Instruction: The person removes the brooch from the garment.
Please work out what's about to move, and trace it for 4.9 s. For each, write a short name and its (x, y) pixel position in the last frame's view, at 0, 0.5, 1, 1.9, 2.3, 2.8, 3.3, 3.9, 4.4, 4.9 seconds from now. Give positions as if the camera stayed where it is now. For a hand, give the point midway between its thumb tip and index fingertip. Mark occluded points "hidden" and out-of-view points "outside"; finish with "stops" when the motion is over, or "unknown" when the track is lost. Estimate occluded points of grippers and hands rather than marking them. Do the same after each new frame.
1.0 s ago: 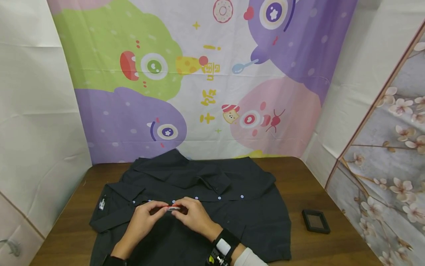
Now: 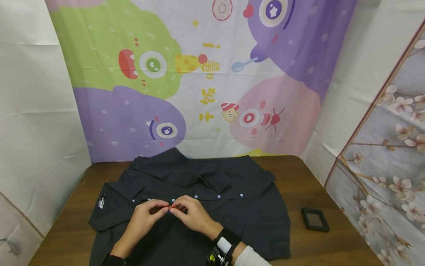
round red and yellow brooch: (172, 208) (172, 208) (173, 208) (174, 209) (175, 209) (176, 209) (177, 208) (178, 206) (179, 206) (181, 203)

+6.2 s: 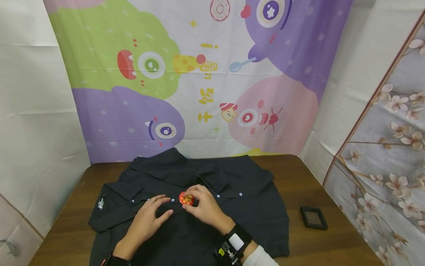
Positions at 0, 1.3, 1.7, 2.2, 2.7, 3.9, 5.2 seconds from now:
round red and yellow brooch: (187, 198) (197, 194) (198, 194) (200, 193) (202, 192) (212, 190) (220, 189)
right hand: (182, 198) (192, 193) (193, 193) (195, 192) (198, 191) (206, 189) (214, 189)

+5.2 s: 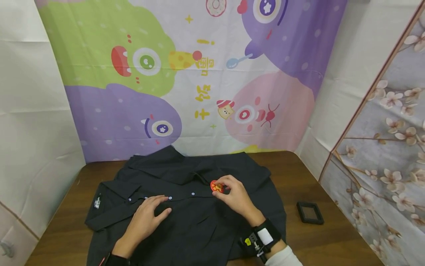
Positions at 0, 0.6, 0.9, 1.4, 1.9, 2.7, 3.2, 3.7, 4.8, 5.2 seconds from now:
round red and yellow brooch: (217, 186) (220, 186) (222, 186) (226, 185) (230, 184) (237, 186) (241, 186) (243, 185) (252, 187) (255, 189)
right hand: (211, 187) (214, 186) (216, 186) (220, 185) (224, 184) (231, 185) (234, 185) (237, 184) (246, 186) (248, 188)

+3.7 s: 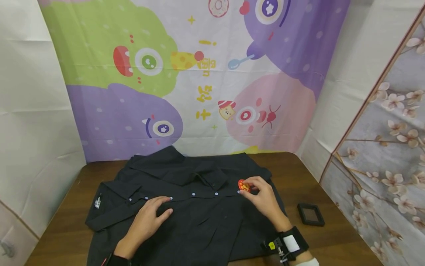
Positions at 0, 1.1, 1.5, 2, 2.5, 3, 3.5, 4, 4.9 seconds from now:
round red and yellow brooch: (244, 186) (253, 188) (256, 190) (260, 190) (263, 188) (271, 187) (281, 187) (283, 188) (293, 192)
right hand: (238, 185) (246, 187) (249, 189) (253, 189) (256, 187) (264, 185) (273, 185) (276, 186) (285, 190)

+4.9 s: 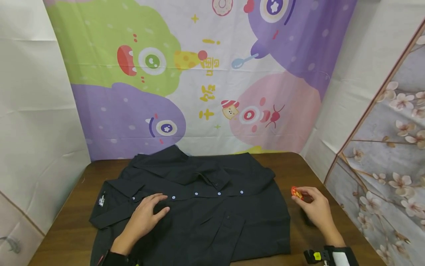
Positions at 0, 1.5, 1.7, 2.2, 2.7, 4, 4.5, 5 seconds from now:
round red and yellow brooch: (297, 193) (309, 200) (311, 201) (312, 204) (314, 205) (315, 214) stops
right hand: (288, 190) (300, 197) (301, 198) (303, 201) (304, 202) (305, 209) stops

